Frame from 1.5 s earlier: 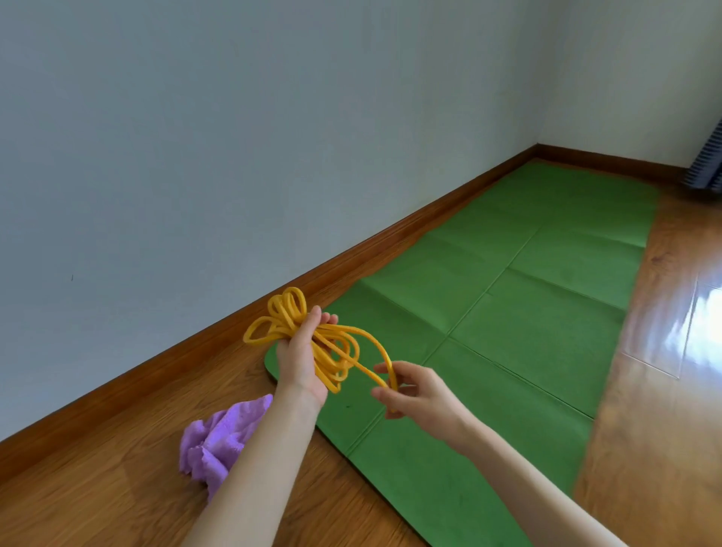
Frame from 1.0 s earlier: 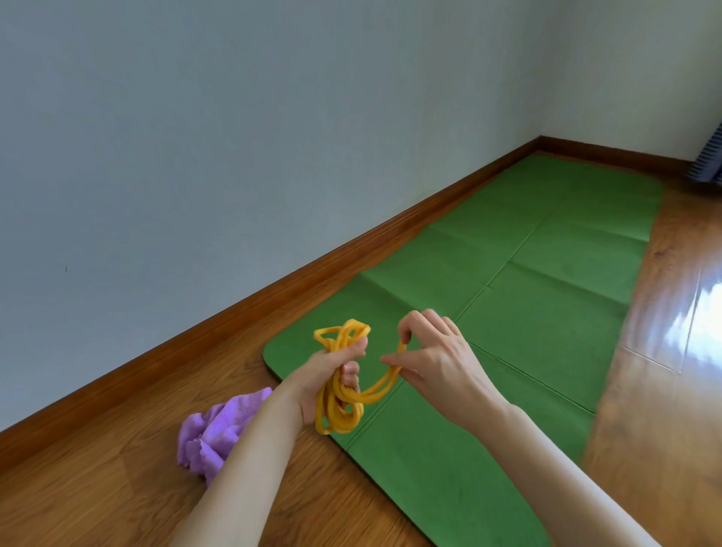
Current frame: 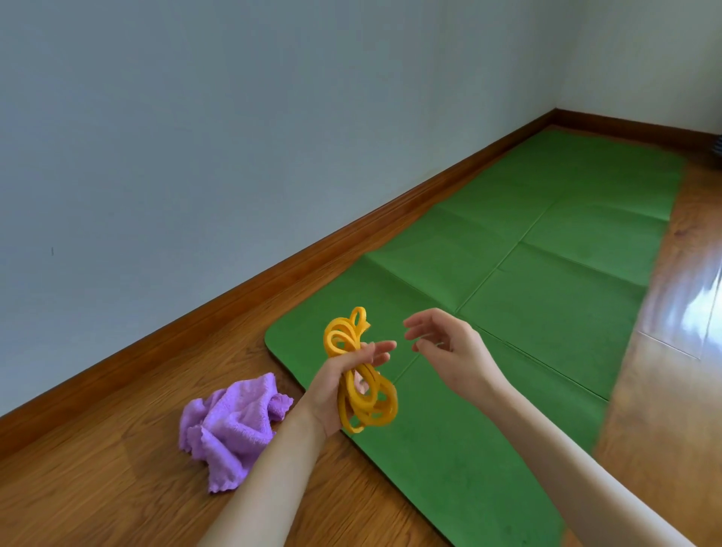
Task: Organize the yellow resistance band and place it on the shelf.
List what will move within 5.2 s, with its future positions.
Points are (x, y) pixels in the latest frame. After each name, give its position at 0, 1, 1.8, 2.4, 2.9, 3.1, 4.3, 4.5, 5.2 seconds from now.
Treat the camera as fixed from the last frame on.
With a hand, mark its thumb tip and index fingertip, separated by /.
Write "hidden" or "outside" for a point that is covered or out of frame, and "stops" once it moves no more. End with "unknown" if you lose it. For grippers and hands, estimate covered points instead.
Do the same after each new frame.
yellow resistance band: (359, 372) (308, 7) hidden hidden hidden hidden hidden hidden hidden
left hand: (377, 349)/(394, 357) (333, 67)/(356, 93) unknown
right hand: (422, 342)/(404, 328) (425, 116)/(406, 101) unknown

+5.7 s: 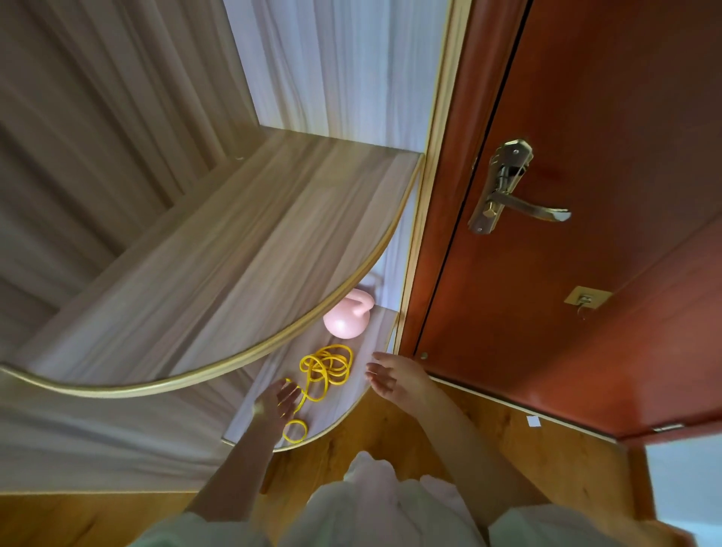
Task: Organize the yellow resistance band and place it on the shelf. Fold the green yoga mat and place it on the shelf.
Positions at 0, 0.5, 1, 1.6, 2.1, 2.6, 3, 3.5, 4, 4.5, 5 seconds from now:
left hand: (282, 385)/(292, 383) (437, 360)/(447, 361) (569, 414)/(595, 425) unknown
right hand: (373, 361)/(368, 360) (555, 390)/(542, 374) outside unknown

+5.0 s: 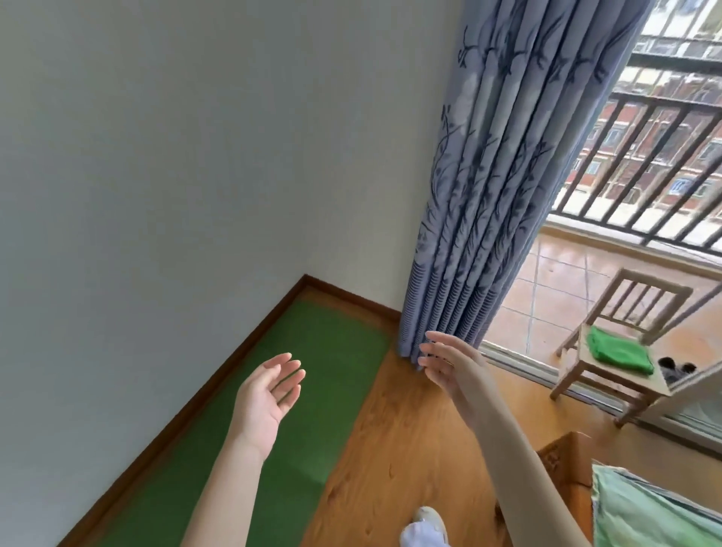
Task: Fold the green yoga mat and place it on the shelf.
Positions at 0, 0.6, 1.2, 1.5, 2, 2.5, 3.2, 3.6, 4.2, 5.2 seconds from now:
green and blue yoga mat: (265, 457) (265, 457) (265, 457) (265, 457) (265, 457) (265, 457) (265, 457) (265, 457) (265, 457) (171, 509)
left hand: (278, 368)/(291, 358) (291, 350)/(297, 337) (265, 346)/(266, 336) (262, 366)/(261, 354) (278, 414)/(280, 405) (286, 431)/(289, 425) (335, 460)/(311, 444) (331, 470)/(313, 457) (289, 458)/(280, 458) (260, 442)/(238, 445)
right hand: (431, 346)/(422, 336) (392, 282)/(381, 279) (334, 284)/(324, 284) (310, 294)/(302, 296) (306, 364)/(299, 367) (300, 410)/(296, 413) (338, 449)/(313, 444) (343, 448)/(318, 445) (302, 415)/(302, 414) (264, 377)/(258, 372)

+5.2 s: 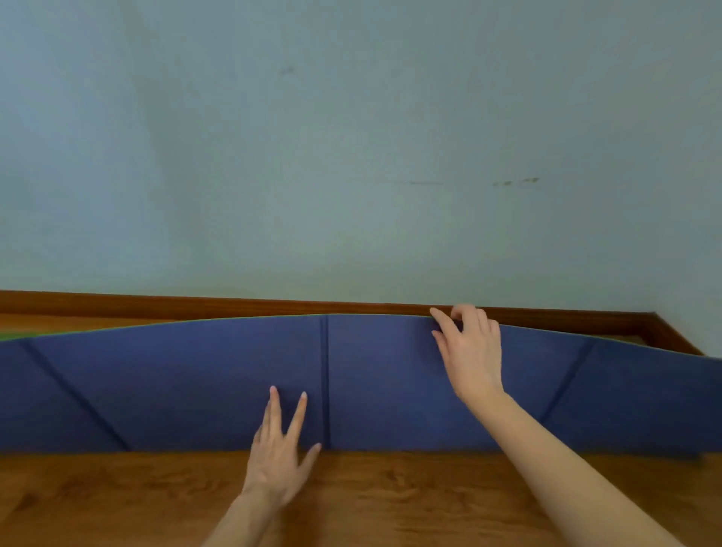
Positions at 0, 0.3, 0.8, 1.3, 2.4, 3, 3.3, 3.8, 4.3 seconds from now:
green and blue yoga mat: (226, 386) (247, 368) (268, 378) (270, 380) (325, 447) (394, 455) (405, 453) (396, 452) (320, 448)
left hand: (321, 433)/(292, 385) (335, 417)/(316, 374) (341, 475)/(327, 410) (340, 433)/(333, 397) (399, 512)/(388, 486) (499, 529)/(506, 490) (509, 541)/(501, 503) (437, 470)/(439, 435) (306, 463)/(296, 433)
right hand: (439, 337)/(439, 315) (427, 424)/(410, 376) (411, 443)/(410, 399) (407, 441)/(407, 408) (509, 531)/(505, 490) outside (662, 524)/(690, 543) (620, 508)/(651, 477) outside/(501, 524)

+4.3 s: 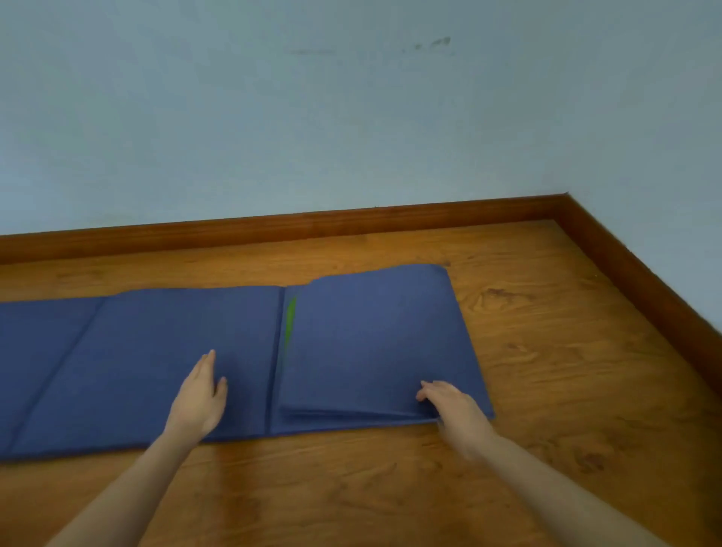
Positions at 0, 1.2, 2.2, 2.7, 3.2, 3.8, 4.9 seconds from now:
green and blue yoga mat: (237, 361) (234, 360) (234, 361) (246, 353) (246, 374) (213, 387) (162, 372)
left hand: (224, 377)/(211, 352) (286, 395)/(280, 361) (339, 417)/(310, 360) (371, 376)/(343, 336) (431, 396)/(397, 363) (250, 256)/(273, 257) (172, 376)/(182, 399)
right hand: (445, 410)/(416, 392) (416, 406)/(409, 375) (456, 336)/(464, 339) (450, 235)/(464, 232) (329, 299)/(365, 217) (302, 374)/(324, 284) (327, 445)/(314, 380)

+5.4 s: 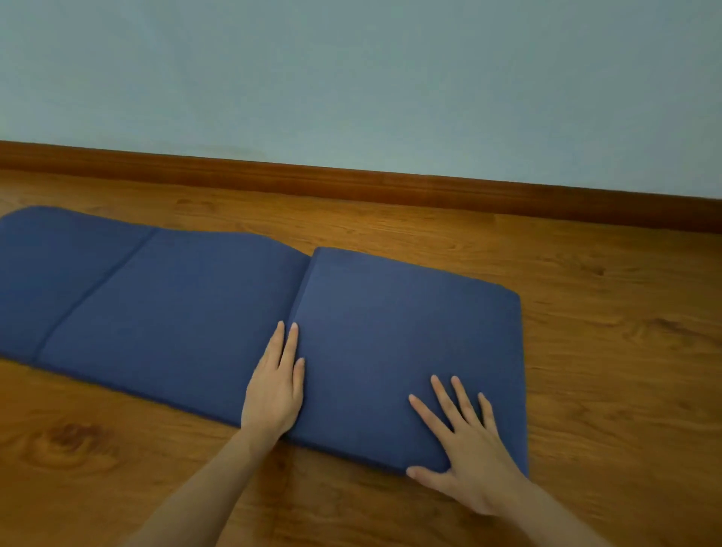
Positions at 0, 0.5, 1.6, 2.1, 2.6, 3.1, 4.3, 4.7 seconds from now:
green and blue yoga mat: (276, 333) (268, 336) (252, 337) (253, 337) (264, 302) (304, 252) (396, 320) (414, 343)
left hand: (302, 356)/(292, 325) (303, 347)/(294, 318) (253, 420)/(236, 354) (249, 412)/(227, 360) (269, 346)/(251, 309) (357, 254)/(346, 198) (527, 329)/(517, 269) (490, 456)/(494, 355)
right hand: (404, 462)/(415, 406) (400, 460)/(416, 396) (270, 445)/(274, 372) (288, 406)/(286, 359) (313, 358)/(326, 317) (427, 264)/(456, 212) (654, 266)/(717, 274) (679, 426)/(679, 435)

